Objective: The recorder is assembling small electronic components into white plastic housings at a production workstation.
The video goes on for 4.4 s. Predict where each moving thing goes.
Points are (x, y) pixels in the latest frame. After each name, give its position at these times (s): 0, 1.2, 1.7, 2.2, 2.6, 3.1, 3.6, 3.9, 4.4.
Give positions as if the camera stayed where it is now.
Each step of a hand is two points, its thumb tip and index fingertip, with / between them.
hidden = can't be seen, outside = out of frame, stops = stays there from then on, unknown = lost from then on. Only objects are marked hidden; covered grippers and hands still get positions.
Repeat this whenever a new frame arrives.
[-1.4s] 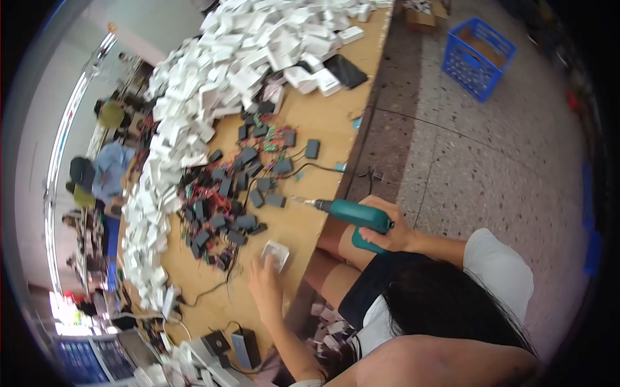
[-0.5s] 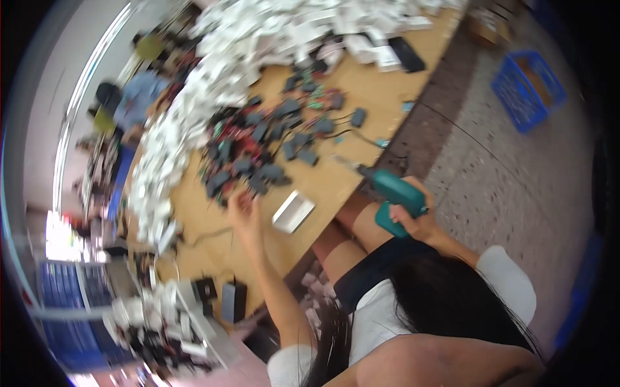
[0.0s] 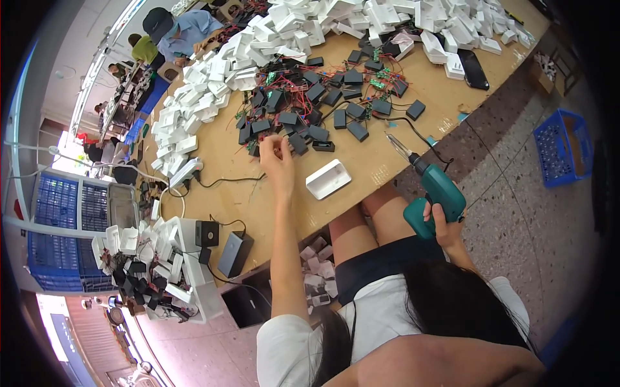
teal soldering gun: (441, 190) (407, 180) (411, 183) (397, 191) (378, 190) (394, 183) (400, 183) (376, 189) (338, 187)
white plastic housing: (327, 180) (327, 180) (327, 180) (327, 180) (327, 180) (327, 180) (327, 180) (322, 171) (321, 169)
wired black box circuit assembly: hidden (249, 171) (247, 192) (262, 201) (271, 206) (280, 203) (290, 188) (278, 187) (274, 186)
wired black box circuit assembly: (289, 145) (250, 176) (262, 183) (262, 191) stops
left hand: (286, 140)/(285, 142) (215, 167)/(211, 154) (218, 181)/(174, 177) (290, 210)/(290, 208) (318, 192)/(318, 187) (320, 185)/(319, 183) (322, 176)/(320, 174) (313, 171)/(308, 170) (301, 170)/(298, 169)
right hand: (432, 202)/(432, 195) (398, 192)/(398, 185) (402, 195)/(401, 189) (390, 203)/(390, 196) (373, 203)/(367, 200) (398, 187)/(382, 192) (395, 194)/(387, 190) (369, 200)/(370, 192) (335, 196)/(336, 185)

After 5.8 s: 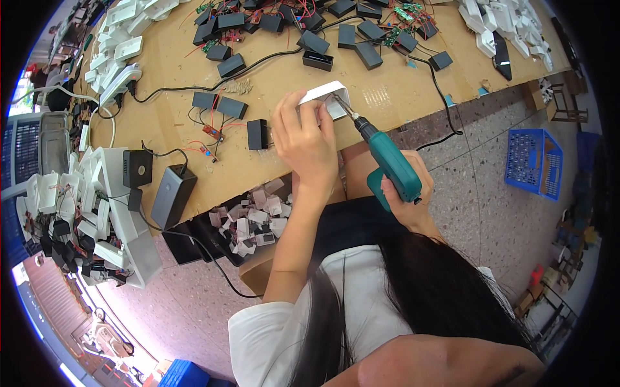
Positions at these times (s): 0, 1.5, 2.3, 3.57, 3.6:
teal soldering gun: (393, 164) (413, 179) (460, 213) (420, 181) (420, 181)
white plastic housing: (325, 100) (336, 105) (360, 128) (347, 108) (346, 108)
wired black box circuit assembly: (258, 134) (267, 141) (286, 160) (271, 144) (270, 145)
left hand: (319, 108)/(316, 106) (332, 114)/(328, 112) (370, 188)/(385, 178) (346, 116)/(344, 115) (346, 116)/(344, 115)
right hand: (381, 176)/(389, 164) (402, 189)/(405, 174) (444, 226)/(443, 214) (411, 195)/(418, 179) (410, 195)/(418, 180)

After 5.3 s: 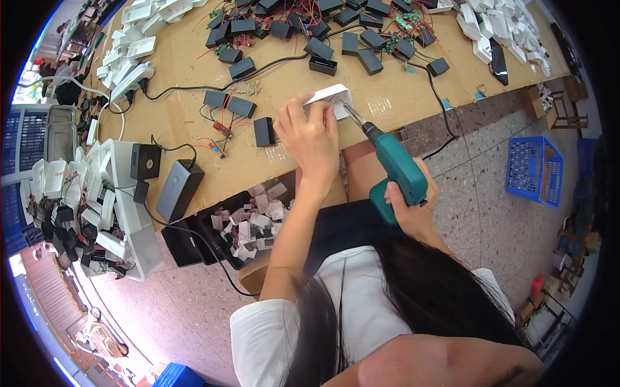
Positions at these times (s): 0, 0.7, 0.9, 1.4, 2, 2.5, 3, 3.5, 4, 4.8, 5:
teal soldering gun: (400, 166) (461, 212) (447, 223) (444, 229) (495, 176) (507, 109) (514, 135) (514, 177) (512, 185) (458, 176) (445, 170)
white plastic housing: (328, 101) (323, 135) (307, 165) hidden hidden hidden hidden hidden hidden hidden hidden
wired black box circuit assembly: (264, 132) (258, 163) (246, 187) hidden hidden hidden hidden hidden hidden hidden hidden
wired black box circuit assembly: (226, 113) (226, 113) (226, 113) (226, 113) (226, 113) (226, 113) (226, 113) (226, 113) (226, 113) (262, 148) (263, 147)
white plastic housing: hidden hidden hidden hidden hidden outside (230, 7) (286, 118) (323, 97) stops
left hand: (328, 111)/(325, 106) (340, 143)/(316, 123) (309, 184)/(284, 160) (254, 277)/(243, 251) outside outside outside (300, 127)/(254, 103) (306, 126)/(270, 122) (325, 119)/(324, 114) (332, 114)/(330, 108)
right hand: (388, 182)/(394, 172) (446, 227)/(440, 202) (430, 238)/(427, 212) (426, 246)/(423, 218) (482, 190)/(471, 165) (502, 112)/(488, 104) (506, 146)/(490, 127) (500, 192)/(494, 169) (502, 200)/(491, 175) (446, 189)/(438, 176) (433, 184)/(427, 171)

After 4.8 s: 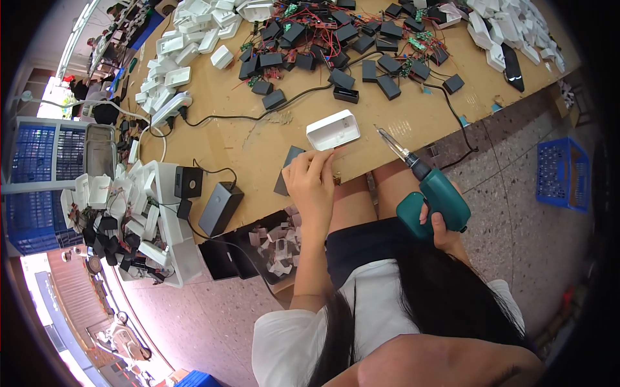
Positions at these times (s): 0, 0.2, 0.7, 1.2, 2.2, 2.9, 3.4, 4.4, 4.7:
teal soldering gun: (443, 197) (432, 193) (405, 166) (403, 160) (425, 207) (473, 224) (492, 213) (482, 210) (477, 207)
wired black box circuit assembly: (289, 170) (290, 170) (292, 170) (291, 180) (275, 166) (291, 169) stops
white plastic housing: (332, 131) (332, 131) (336, 120) (332, 123) (321, 124) (321, 124) (351, 139) (359, 141) (365, 137)
left hand: (328, 155)/(328, 152) (335, 150)/(333, 145) (337, 123)/(334, 120) (341, 127)/(335, 132) (231, 180)/(236, 183) (268, 162)/(269, 160) (377, 168)/(370, 165) (374, 174)/(370, 171) (380, 167)/(376, 157)
right hand: (430, 209)/(426, 198) (419, 206)/(417, 194) (395, 180)/(401, 165) (390, 173)/(395, 160) (414, 223)/(405, 204) (458, 238)/(456, 222) (484, 229)/(474, 206) (468, 224)/(467, 212) (465, 217)/(464, 207)

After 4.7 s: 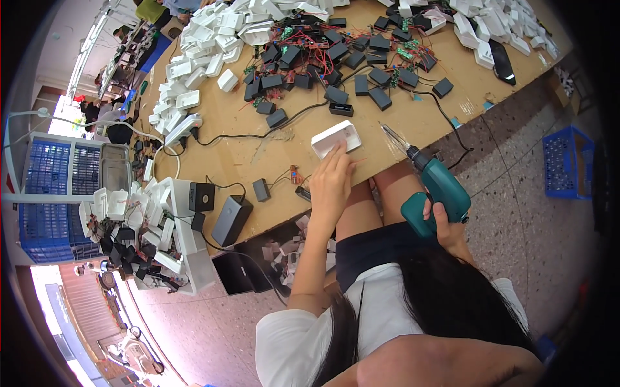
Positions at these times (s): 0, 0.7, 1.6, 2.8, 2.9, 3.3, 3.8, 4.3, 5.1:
teal soldering gun: (444, 189) (403, 164) (374, 140) (363, 151) (364, 152) (366, 154) (367, 156) (393, 171) (406, 174)
wired black box circuit assembly: (290, 179) (286, 162) (286, 148) (279, 158) (279, 159) (278, 161) (277, 165) (276, 169) (284, 172)
white plastic housing: (335, 139) (326, 125) (325, 117) (321, 125) (321, 126) (321, 127) (321, 130) (321, 132) (329, 137)
left hand: (352, 163)/(348, 155) (330, 135)/(326, 134) (322, 121)/(319, 119) (315, 129)/(312, 127) stops
right hand: (432, 199)/(431, 190) (395, 178)/(396, 167) (367, 153)/(370, 141) (356, 164)/(361, 155) (356, 166)/(361, 156) (358, 167)/(362, 157) (358, 169)/(361, 160) (381, 185)/(383, 176) (394, 187)/(395, 182)

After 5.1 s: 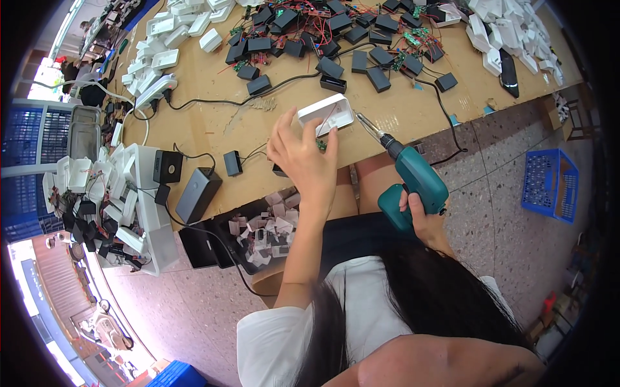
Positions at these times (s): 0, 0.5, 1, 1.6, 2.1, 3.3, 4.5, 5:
teal soldering gun: (420, 178) (423, 179) (435, 195) (456, 189) (454, 188) (437, 192) (416, 155) (401, 139)
wired black box circuit assembly: (265, 155) (271, 147) (280, 156) (271, 158) (286, 151) (267, 154) (273, 142) (274, 136)
white plastic housing: (325, 115) (326, 121) (326, 121) (340, 117) (342, 118) (333, 112) (334, 104) (334, 100)
left hand: (331, 131)/(318, 124) (310, 159)/(292, 147) (320, 173)/(333, 154) (332, 155)/(349, 145) (354, 150)/(352, 135) (336, 127)/(329, 124) (334, 111)/(329, 108) (333, 103)/(329, 100)
right hand: (404, 192)/(405, 185) (408, 192)/(408, 183) (421, 206)/(420, 196) (444, 201)/(442, 189) (442, 200)/(440, 188) (423, 207)/(422, 195) (403, 169)/(406, 159) (395, 149)/(398, 142)

